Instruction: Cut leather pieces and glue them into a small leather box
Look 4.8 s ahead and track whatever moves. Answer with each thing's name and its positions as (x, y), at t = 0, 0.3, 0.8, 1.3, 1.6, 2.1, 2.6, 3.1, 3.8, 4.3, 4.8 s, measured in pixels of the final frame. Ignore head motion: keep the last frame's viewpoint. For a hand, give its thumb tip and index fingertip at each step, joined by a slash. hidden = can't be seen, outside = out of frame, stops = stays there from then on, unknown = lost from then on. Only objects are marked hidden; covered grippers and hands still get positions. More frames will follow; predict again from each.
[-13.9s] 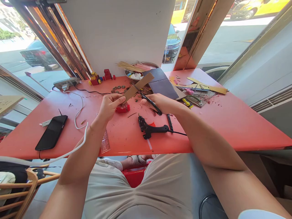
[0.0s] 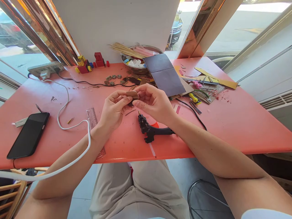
brown leather piece: (132, 96) (131, 97) (134, 96) (132, 98) (136, 98) (136, 102) (137, 104) (135, 104) (135, 109) (134, 107) (129, 123)
left hand: (135, 97)/(128, 95) (135, 98)/(127, 97) (135, 96)/(133, 98) (142, 101)/(134, 98) (142, 99)/(133, 99) (142, 101)/(133, 113) (142, 100)/(130, 114) (142, 100)/(129, 113) (141, 98)/(125, 114) (134, 99)/(122, 111) (131, 118)/(117, 126)
right hand: (127, 103)/(133, 96) (126, 110)/(133, 100) (128, 103)/(137, 100) (131, 99)/(141, 101) (130, 102)/(139, 105) (135, 104)/(140, 112) (131, 112)/(140, 117) (131, 106)/(142, 113) (133, 107)/(144, 114) (143, 93)/(145, 96) (149, 101)/(144, 101)

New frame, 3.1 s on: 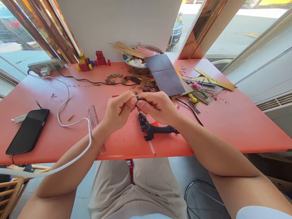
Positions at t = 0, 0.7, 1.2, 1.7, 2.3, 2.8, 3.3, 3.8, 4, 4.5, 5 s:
brown leather piece: (137, 101) (138, 106) (135, 106) (129, 121) stops
brown leather piece: hidden hidden (150, 99) (147, 100) (139, 90) (138, 98) (138, 100) (138, 100) (138, 101) stops
left hand: (144, 98)/(129, 111) (142, 96)/(126, 112) (135, 97)/(123, 110) (131, 117)/(117, 124) (141, 99)/(138, 96) (140, 96)/(138, 97) (137, 99)/(134, 97) (136, 99)/(132, 97) (135, 99)/(131, 99) (138, 98)/(131, 98) (142, 90)/(140, 103)
right hand: (133, 103)/(143, 111) (135, 104)/(145, 113) (143, 92)/(145, 96) (149, 100)/(145, 101) (144, 89)/(138, 89) (137, 96)/(134, 91) (138, 100)/(139, 95) (138, 100)/(139, 95) (138, 100)/(139, 95) (136, 98)/(141, 95) (139, 97)/(138, 98)

